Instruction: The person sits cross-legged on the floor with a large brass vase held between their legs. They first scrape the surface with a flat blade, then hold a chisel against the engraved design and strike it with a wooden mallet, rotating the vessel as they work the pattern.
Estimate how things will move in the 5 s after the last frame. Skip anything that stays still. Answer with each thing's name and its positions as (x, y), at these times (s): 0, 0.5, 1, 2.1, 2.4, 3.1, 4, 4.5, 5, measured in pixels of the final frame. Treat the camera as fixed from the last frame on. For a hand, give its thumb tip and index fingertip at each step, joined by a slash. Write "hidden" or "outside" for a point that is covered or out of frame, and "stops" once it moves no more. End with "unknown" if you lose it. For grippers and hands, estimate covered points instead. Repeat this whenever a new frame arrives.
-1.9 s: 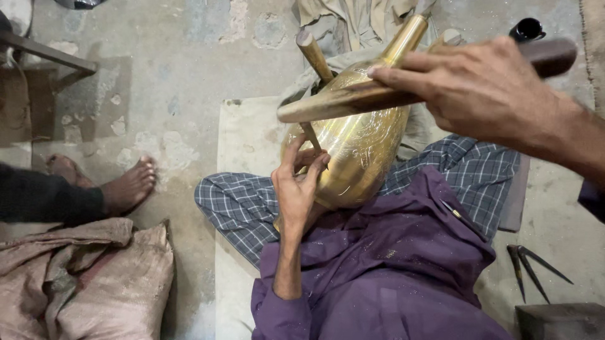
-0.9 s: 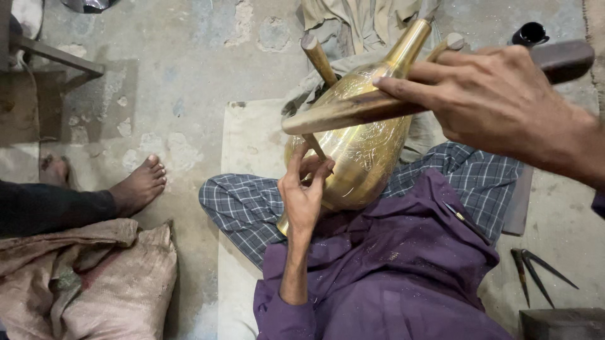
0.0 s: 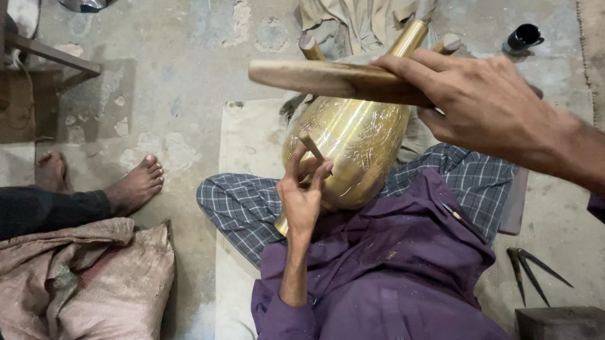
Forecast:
flat wooden mallet stick: (392, 85) (425, 98) (420, 107) (412, 124) (434, 124) (422, 131) (417, 136) (428, 143) (433, 145)
small engraving chisel: (316, 153) (318, 156) (317, 162) (323, 166) (322, 168) (324, 173) (327, 171) (329, 177) (332, 177)
left hand: (326, 164)/(307, 141) (328, 167)/(309, 144) (326, 172)/(310, 150) (329, 175)/(315, 153) (328, 177)/(313, 154) (331, 181)/(320, 159) (332, 183)/(324, 162) (332, 187)/(326, 169) (331, 187)/(329, 168)
right hand: (423, 98)/(388, 68) (433, 104)/(388, 77) (432, 114)/(392, 87) (435, 132)/(402, 97) (433, 129)/(398, 103) (441, 137)/(410, 108) (438, 141)/(410, 115) (449, 143)/(419, 121) (448, 148)/(426, 125)

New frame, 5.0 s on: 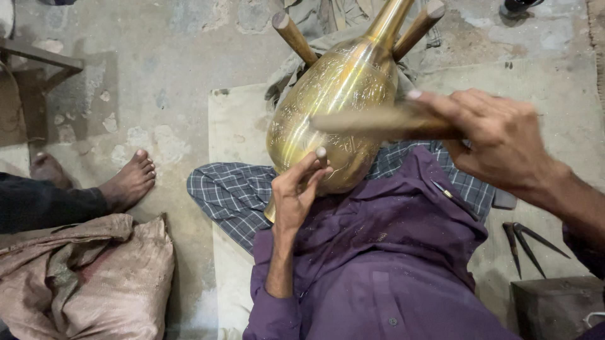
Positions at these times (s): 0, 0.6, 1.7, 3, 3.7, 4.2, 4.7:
flat wooden mallet stick: (421, 123) (431, 135) (454, 199) (433, 156) (430, 161) (427, 160) (425, 162)
small engraving chisel: (321, 161) (325, 165) (296, 130) (376, 141) (378, 144) (380, 146) (381, 151)
left hand: (322, 171)/(318, 153) (326, 173)/(325, 153) (306, 148)/(291, 116) (361, 157)/(377, 129) (361, 158)/(381, 131) (360, 160)/(382, 133) (361, 162)/(383, 138)
right hand: (436, 125)/(412, 102) (448, 141)/(430, 117) (408, 217)/(418, 205) (418, 199)/(431, 183) (426, 196)/(438, 185) (424, 196)/(437, 187) (421, 200)/(436, 189)

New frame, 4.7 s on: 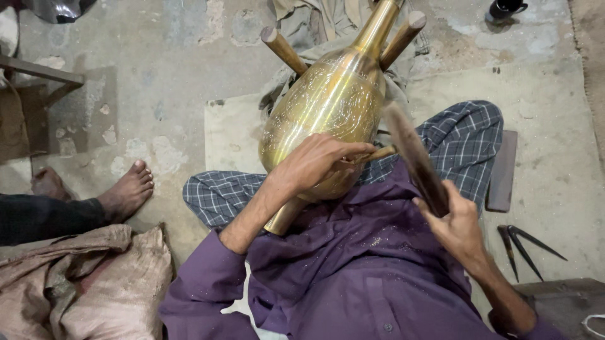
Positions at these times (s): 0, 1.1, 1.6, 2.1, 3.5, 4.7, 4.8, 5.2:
flat wooden mallet stick: (419, 167) (459, 171) (439, 171) (418, 180) (414, 188) (420, 193) (457, 196) (421, 193)
small engraving chisel: (372, 157) (375, 162) (371, 158) (371, 163) (369, 170) stops
left hand: (353, 168)/(374, 144) (349, 174)/(370, 156) (353, 173)/(373, 148) (353, 173)/(373, 151) (345, 175)/(369, 163) (347, 178)/(370, 162) (347, 177)/(369, 162) (345, 177)/(366, 164)
right hand: (415, 205)/(430, 194) (414, 202)/(425, 197) (412, 208)/(423, 199) (411, 209)/(423, 200) (407, 217)/(420, 211) (406, 227)/(419, 218) (413, 224)/(423, 213) (405, 227)/(418, 216)

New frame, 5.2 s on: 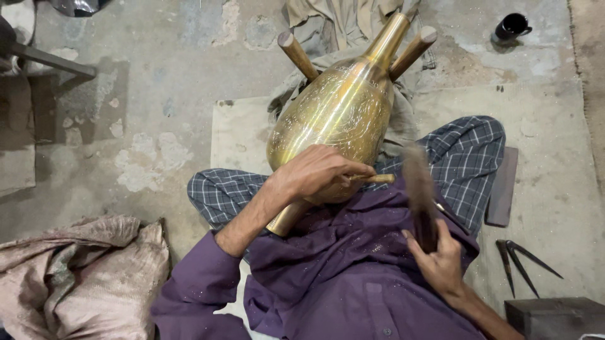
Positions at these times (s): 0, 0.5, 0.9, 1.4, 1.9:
left hand: (349, 182)/(370, 171) (350, 179)/(372, 161) (349, 181)/(372, 166) (351, 181)/(374, 167) (345, 176)/(367, 157)

